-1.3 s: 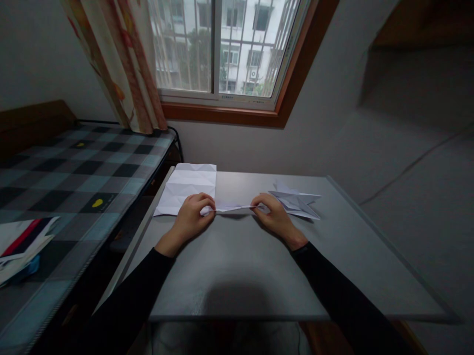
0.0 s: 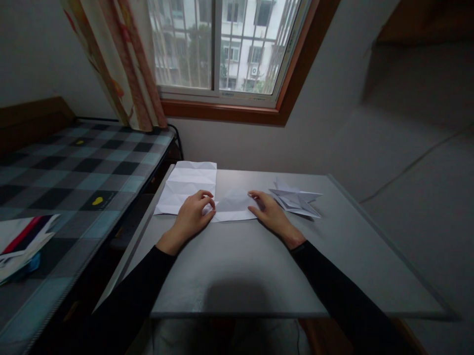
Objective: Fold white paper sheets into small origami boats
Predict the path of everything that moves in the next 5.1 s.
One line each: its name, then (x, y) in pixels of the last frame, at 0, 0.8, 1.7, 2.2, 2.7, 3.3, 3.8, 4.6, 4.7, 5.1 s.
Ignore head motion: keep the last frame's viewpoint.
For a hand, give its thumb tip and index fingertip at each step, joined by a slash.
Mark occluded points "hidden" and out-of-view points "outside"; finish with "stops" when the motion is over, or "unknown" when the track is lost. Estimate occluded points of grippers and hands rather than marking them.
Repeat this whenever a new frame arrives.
white paper being folded into a boat: (234, 206) (234, 207) (235, 208) (235, 203) (235, 203) (235, 216) stops
right hand: (251, 206)/(248, 195) (251, 209)/(249, 198) (250, 209)/(251, 200) (258, 210)/(255, 202) (257, 209)/(254, 194) (255, 214)/(251, 215) (253, 213)/(250, 211) stops

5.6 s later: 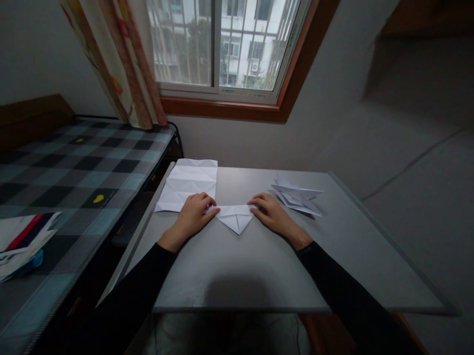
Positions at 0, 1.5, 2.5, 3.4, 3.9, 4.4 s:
left hand: (218, 209)/(215, 208) (211, 206)/(212, 202) (215, 203)/(214, 198) (213, 203)/(212, 201) (215, 206)/(213, 202) (221, 214)/(218, 205)
right hand: (251, 209)/(247, 207) (251, 211)/(252, 210) (249, 212)/(251, 206) (249, 214)/(248, 207) (246, 218)/(246, 206) (247, 218)/(247, 208)

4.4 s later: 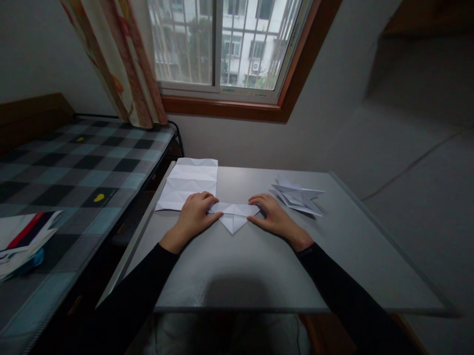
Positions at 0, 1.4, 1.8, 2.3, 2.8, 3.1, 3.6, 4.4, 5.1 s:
white paper being folded into a boat: (233, 215) (236, 211) (236, 210) (234, 207) (236, 206) (236, 207) (239, 208) (235, 211) (235, 218)
left hand: (222, 214)/(219, 205) (213, 206)/(218, 207) (215, 211)/(220, 203) (217, 209)/(219, 204) (215, 207)/(219, 206) (216, 205)/(218, 205) (213, 203)/(219, 202) (209, 206)/(216, 203) (212, 208)/(216, 204)
right hand: (248, 218)/(248, 207) (258, 205)/(253, 207) (253, 212)/(248, 204) (247, 223)/(242, 209) (252, 209)/(250, 215) (254, 210)/(249, 212) (260, 207)/(251, 206) (260, 210)/(250, 207) (260, 217)/(250, 207)

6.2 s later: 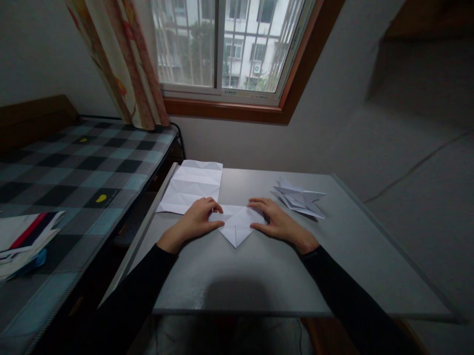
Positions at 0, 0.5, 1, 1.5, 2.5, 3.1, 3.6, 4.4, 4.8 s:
white paper being folded into a boat: (236, 223) (236, 221) (236, 215) (237, 206) (237, 211) (237, 210) (237, 210) (236, 208) (236, 206)
left hand: (223, 224)/(221, 215) (223, 216)/(227, 212) (218, 208)/(213, 184) (218, 203)/(214, 194) (212, 212)/(218, 213) (211, 214)/(219, 215) (213, 216)/(219, 216) (214, 216)/(221, 218) (212, 215)/(216, 214)
right hand: (250, 226)/(247, 209) (252, 222)/(251, 197) (254, 214)/(253, 197) (259, 208)/(259, 201) (263, 217)/(254, 217) (258, 213)/(258, 204) (258, 212)/(257, 207) (253, 217)/(254, 214) (257, 217)/(254, 216)

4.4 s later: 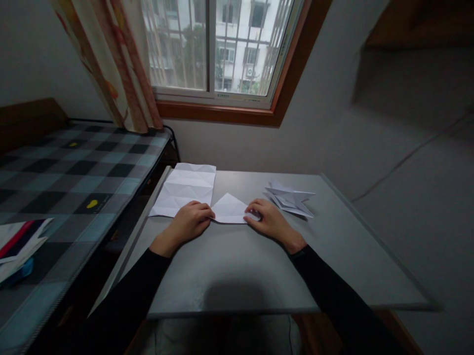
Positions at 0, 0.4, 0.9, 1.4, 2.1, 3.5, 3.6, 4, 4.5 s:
white paper being folded into a boat: (229, 210) (229, 207) (228, 207) (231, 203) (231, 219) (231, 229) (232, 230) (227, 222) (226, 205)
left hand: (208, 218)/(214, 219) (205, 218)/(210, 216) (208, 214)/(210, 208) (209, 212)/(211, 207) (206, 218)/(211, 220) (211, 224)/(209, 220) (211, 223)/(208, 221) (210, 211)/(206, 211) (213, 201)/(206, 201)
right hand: (246, 218)/(247, 215) (249, 217)/(247, 217) (251, 212)/(246, 205) (249, 213)/(244, 202) (251, 218)/(249, 217) (249, 218)/(249, 217) (249, 218)/(250, 219) (246, 217)/(242, 210) (238, 209)/(232, 209)

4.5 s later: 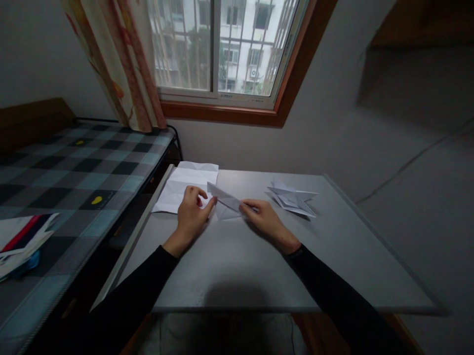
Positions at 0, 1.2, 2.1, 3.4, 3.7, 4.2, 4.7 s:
white paper being folded into a boat: (227, 203) (228, 214) (231, 214) (229, 213) (227, 215) (227, 214) (228, 220)
left hand: (215, 199)/(208, 200) (225, 215)/(225, 211) (226, 214)/(221, 216) (217, 207)/(223, 206) (218, 215)/(221, 208) (222, 224)/(222, 221) (219, 214)/(219, 211)
right hand: (239, 207)/(233, 208) (227, 216)/(229, 209) (232, 212)/(236, 217) (246, 211)/(232, 204) (243, 219)/(228, 213) (239, 223)/(229, 217) (239, 213)/(235, 205)

